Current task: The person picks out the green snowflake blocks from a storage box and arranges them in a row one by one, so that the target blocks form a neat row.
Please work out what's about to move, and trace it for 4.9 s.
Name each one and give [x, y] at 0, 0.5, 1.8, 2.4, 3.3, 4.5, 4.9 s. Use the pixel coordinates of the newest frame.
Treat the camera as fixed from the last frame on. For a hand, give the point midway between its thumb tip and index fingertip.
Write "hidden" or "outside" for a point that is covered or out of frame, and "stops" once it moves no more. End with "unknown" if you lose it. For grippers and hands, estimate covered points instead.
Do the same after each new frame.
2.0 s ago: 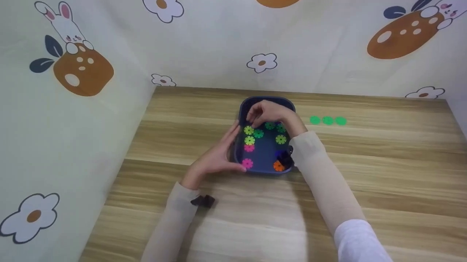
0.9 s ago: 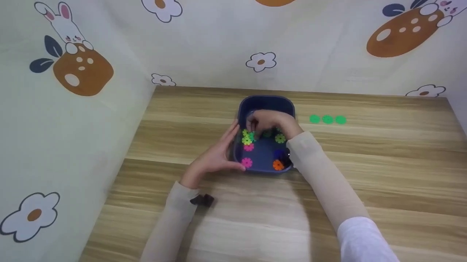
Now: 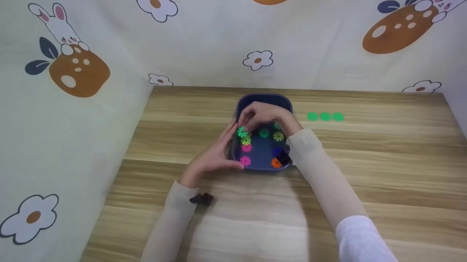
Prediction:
green snowflake block: [242, 132] [245, 105] [334, 88] [349, 98] [351, 112] [349, 117] [349, 118]
right hand: [240, 131] [244, 103] [334, 87] [349, 98] [350, 111] [350, 113] [342, 106]

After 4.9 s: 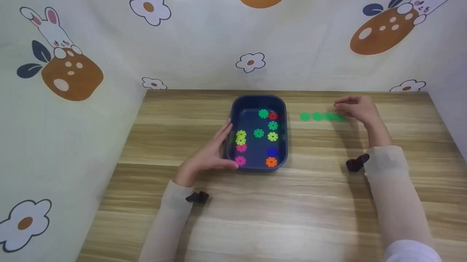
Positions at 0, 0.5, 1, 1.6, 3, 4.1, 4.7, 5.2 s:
green snowflake block: [258, 133] [258, 133] [258, 133] [258, 133] [258, 133] [254, 132] [245, 140] [238, 133]
right hand: [333, 106] [313, 96] [285, 89] [257, 88] [240, 114] [250, 135] [242, 139] [236, 132]

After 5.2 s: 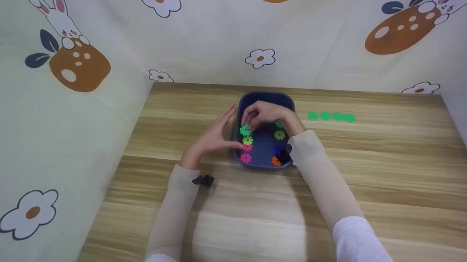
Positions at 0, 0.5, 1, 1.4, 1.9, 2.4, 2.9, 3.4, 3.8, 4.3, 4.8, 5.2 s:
green snowflake block: [245, 130] [247, 115] [254, 86] [273, 76] [318, 74] [359, 89] [368, 109] [363, 118] stops
left hand: [237, 128] [242, 122] [244, 122] [243, 122] [243, 123] [243, 122] [243, 142] [247, 142] [247, 142] unknown
right hand: [243, 129] [246, 113] [253, 85] [274, 75] [318, 74] [359, 90] [368, 109] [361, 117] [361, 115] [344, 97] [306, 78] [283, 74]

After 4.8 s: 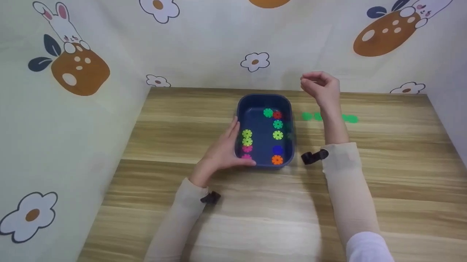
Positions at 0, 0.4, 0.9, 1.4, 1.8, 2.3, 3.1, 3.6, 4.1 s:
green snowflake block: [268, 113] [268, 113] [268, 113] [266, 114] [250, 121] [247, 126] stops
right hand: [300, 79] [277, 76] [264, 89] [256, 108] [250, 120] [245, 126] [244, 128] [245, 125] [243, 121]

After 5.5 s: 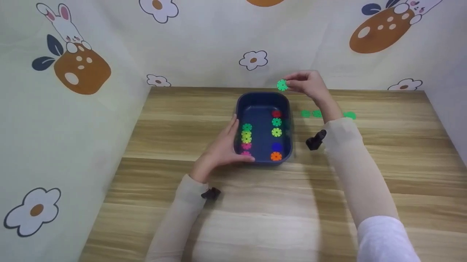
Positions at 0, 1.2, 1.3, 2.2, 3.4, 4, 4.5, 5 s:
green snowflake block: [282, 85] [357, 103] [359, 106] [361, 116] stops
right hand: [282, 83] [357, 102] [359, 105] unknown

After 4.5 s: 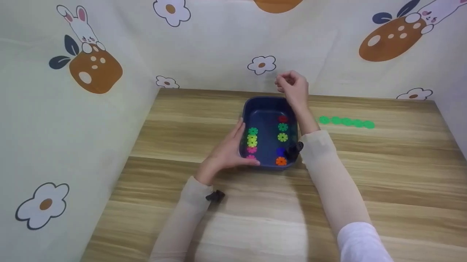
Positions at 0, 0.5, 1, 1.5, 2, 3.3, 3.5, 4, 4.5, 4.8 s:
green snowflake block: [253, 132] [253, 132] [253, 132] [253, 132] [253, 133] [253, 118] [253, 110] [264, 89] [312, 84] [346, 90]
right hand: [274, 79] [256, 96] [250, 116] [250, 129] [251, 133] [250, 116] [251, 108] [265, 88] [313, 84] [346, 89]

